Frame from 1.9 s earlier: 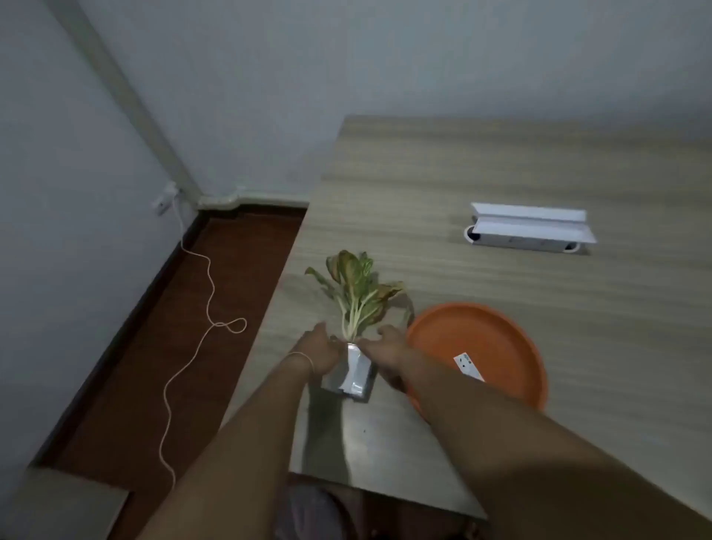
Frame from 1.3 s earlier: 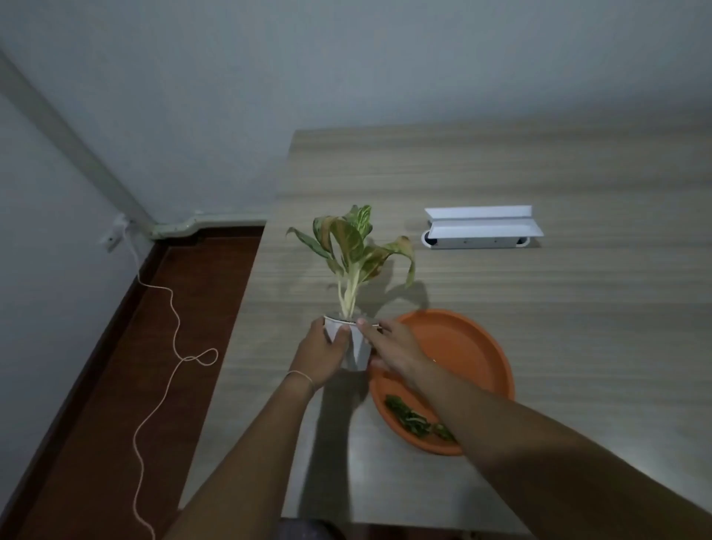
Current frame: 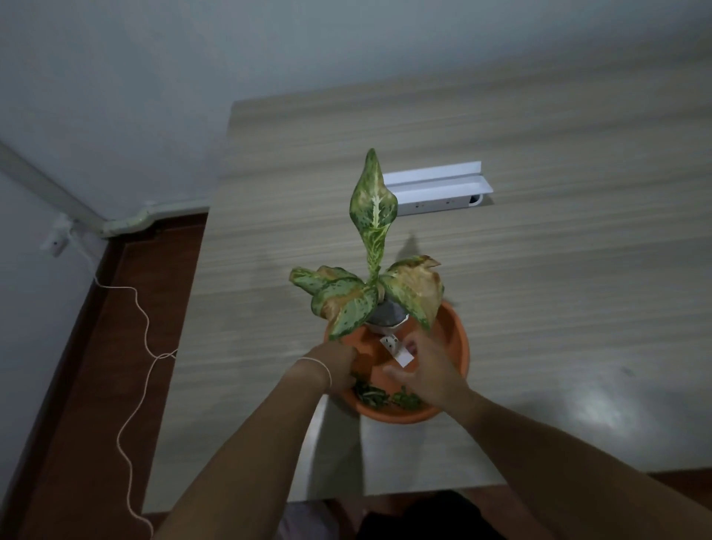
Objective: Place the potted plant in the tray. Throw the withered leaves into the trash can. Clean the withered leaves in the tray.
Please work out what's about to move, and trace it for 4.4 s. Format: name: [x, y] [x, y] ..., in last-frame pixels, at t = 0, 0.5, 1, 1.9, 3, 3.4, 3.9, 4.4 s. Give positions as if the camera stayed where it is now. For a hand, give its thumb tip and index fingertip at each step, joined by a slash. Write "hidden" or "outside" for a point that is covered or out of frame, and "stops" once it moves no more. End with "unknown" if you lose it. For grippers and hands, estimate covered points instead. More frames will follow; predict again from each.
bunch of withered leaf scraps: [372, 394] [367, 390] [369, 383] [349, 362] outside outside stops
left hand: [356, 381]/[359, 376] [366, 379]/[368, 361] [365, 375]/[369, 363] [325, 402]/[327, 397] outside outside outside [311, 432]/[313, 406]
right hand: [383, 370]/[399, 345] [366, 396]/[371, 392] [380, 382]/[371, 384] [376, 368]/[372, 365] outside outside outside [372, 409]/[371, 415]

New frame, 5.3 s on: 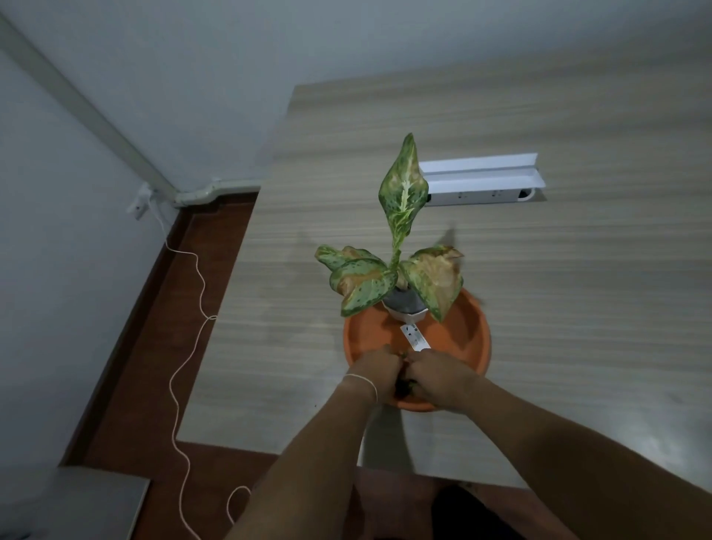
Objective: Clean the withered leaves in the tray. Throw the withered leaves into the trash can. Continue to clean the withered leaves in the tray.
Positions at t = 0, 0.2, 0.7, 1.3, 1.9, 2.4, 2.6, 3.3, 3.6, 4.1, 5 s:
bunch of withered leaf scraps: [404, 367] [404, 370] [403, 358] [285, 412] [172, 530] outside outside outside hidden hidden hidden
bunch of withered leaf scraps: hidden hidden [439, 391] [439, 391] [439, 391] [439, 391] [439, 391] [439, 391] [439, 391] [426, 381] [429, 362]
left hand: [408, 388]/[399, 375] [408, 389]/[396, 388] [375, 367]/[379, 365] [218, 468]/[227, 464] outside outside outside [199, 502]/[211, 491] [318, 408]/[325, 390] [401, 393]/[387, 362] [403, 381]/[410, 385]
right hand: [412, 384]/[407, 383] [415, 381]/[412, 385] [424, 357]/[412, 356] [287, 419]/[278, 419] outside outside outside [286, 442]/[298, 454] [410, 364]/[421, 387] [432, 393]/[439, 380] [437, 359]/[439, 365]

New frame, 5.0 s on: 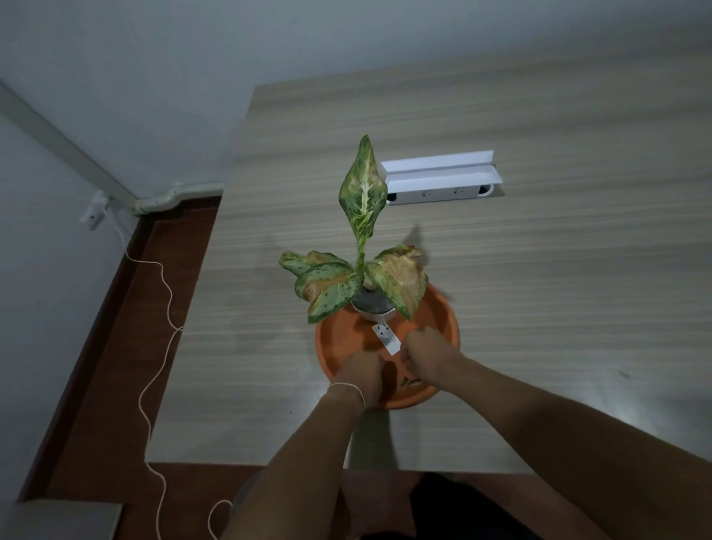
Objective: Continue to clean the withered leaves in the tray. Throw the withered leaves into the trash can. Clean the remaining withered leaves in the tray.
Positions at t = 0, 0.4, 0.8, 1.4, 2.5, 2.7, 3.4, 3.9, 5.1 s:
bunch of withered leaf scraps: [402, 359] [359, 360] [274, 438] outside outside hidden hidden hidden hidden
bunch of withered leaf scraps: hidden [385, 391] [385, 391] [385, 391] [385, 391] [385, 391] [393, 377] [392, 378] outside
left hand: [378, 379]/[385, 383] [344, 372]/[344, 371] [224, 472]/[230, 466] outside [211, 488]/[215, 491] [306, 419]/[306, 409] [386, 385]/[391, 388] [380, 382]/[385, 386] outside
right hand: [410, 355]/[412, 362] [375, 357]/[374, 365] [277, 422]/[271, 426] outside [265, 452]/[275, 455] [370, 381]/[377, 390] [406, 369]/[408, 364] [402, 375]/[405, 376] outside

